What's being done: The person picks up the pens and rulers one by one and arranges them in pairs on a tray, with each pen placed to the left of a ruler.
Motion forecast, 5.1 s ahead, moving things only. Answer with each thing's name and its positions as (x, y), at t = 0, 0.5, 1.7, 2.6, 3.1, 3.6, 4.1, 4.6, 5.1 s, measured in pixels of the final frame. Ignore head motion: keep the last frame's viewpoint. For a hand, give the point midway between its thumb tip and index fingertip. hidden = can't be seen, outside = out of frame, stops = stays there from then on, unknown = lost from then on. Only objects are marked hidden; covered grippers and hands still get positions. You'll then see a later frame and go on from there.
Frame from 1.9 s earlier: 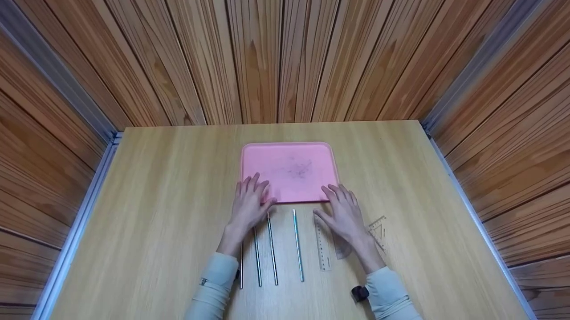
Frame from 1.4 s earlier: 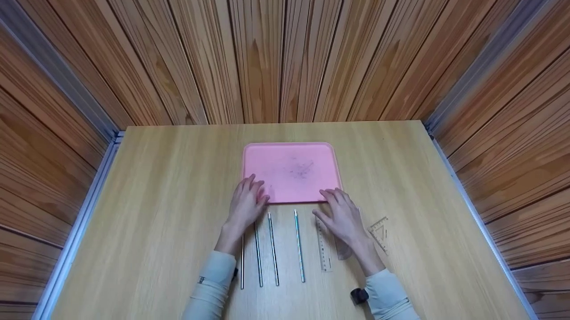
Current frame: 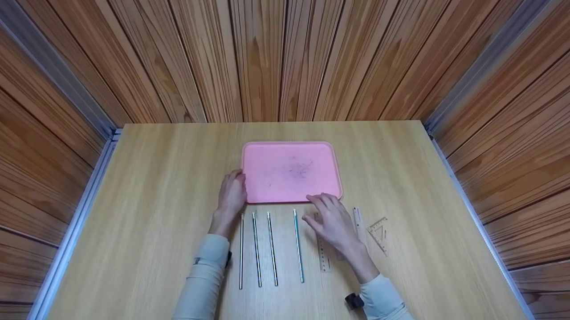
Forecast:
right hand: (309, 207) (307, 210) (280, 227) (255, 242) (246, 245) stops

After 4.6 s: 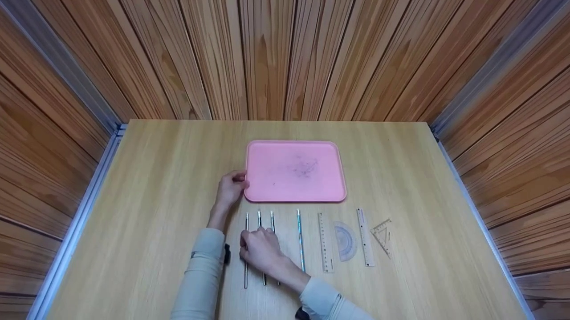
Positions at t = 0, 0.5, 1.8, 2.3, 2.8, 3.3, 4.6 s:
red pencil: (247, 250) (247, 249) (256, 225) (260, 211) (262, 197) (262, 183) (255, 176)
right hand: (247, 247) (246, 244) (256, 223) (261, 210) (263, 196) (262, 181) (255, 174)

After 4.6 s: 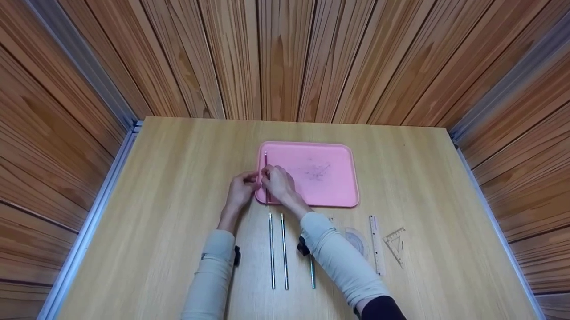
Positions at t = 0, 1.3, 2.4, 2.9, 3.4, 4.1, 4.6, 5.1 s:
right hand: (267, 176) (265, 178) (278, 184) (288, 192) (303, 201) (321, 215) (329, 225) (334, 230)

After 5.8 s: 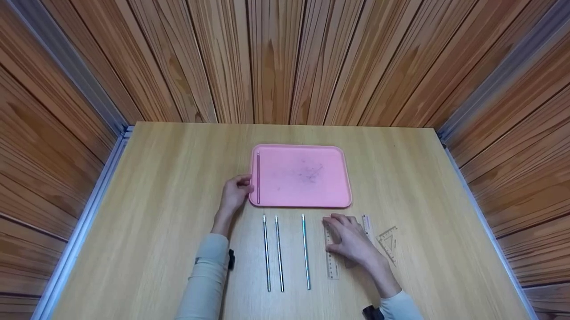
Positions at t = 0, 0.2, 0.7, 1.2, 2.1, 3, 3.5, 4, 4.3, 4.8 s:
clear straight ruler: (330, 248) (330, 248) (331, 250) (330, 250) (329, 247) (322, 233) (315, 221) (306, 211) (301, 205) (294, 199)
right hand: (329, 233) (329, 233) (327, 231) (328, 226) (328, 224) (328, 215) (323, 207) (315, 198) (309, 193) (303, 188)

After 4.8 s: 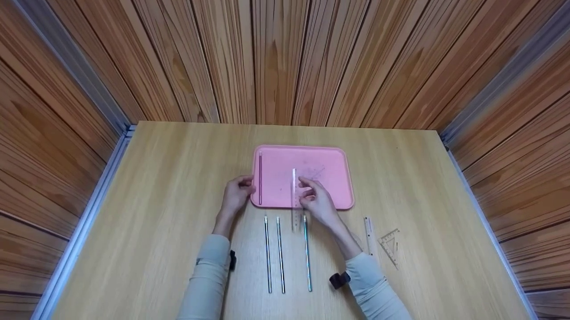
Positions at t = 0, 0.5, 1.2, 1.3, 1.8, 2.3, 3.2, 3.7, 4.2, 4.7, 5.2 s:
clear straight ruler: (296, 200) (286, 191) (277, 182) (276, 181) (272, 180) stops
right hand: (305, 189) (294, 182) (285, 175) (285, 174) (281, 174) (278, 174) (270, 182) (267, 192) (264, 207) (262, 224) (261, 235)

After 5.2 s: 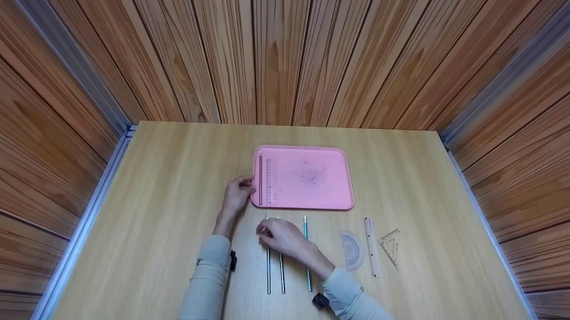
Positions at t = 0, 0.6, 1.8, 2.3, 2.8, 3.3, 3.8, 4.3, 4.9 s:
dark green pencil: (268, 254) (266, 255) (268, 259) (267, 259) (267, 257) (268, 252) (272, 240) (279, 222) (284, 200)
right hand: (262, 235) (265, 246) (265, 247) (264, 247) (264, 245) (265, 238) (271, 226) (278, 212) (285, 194)

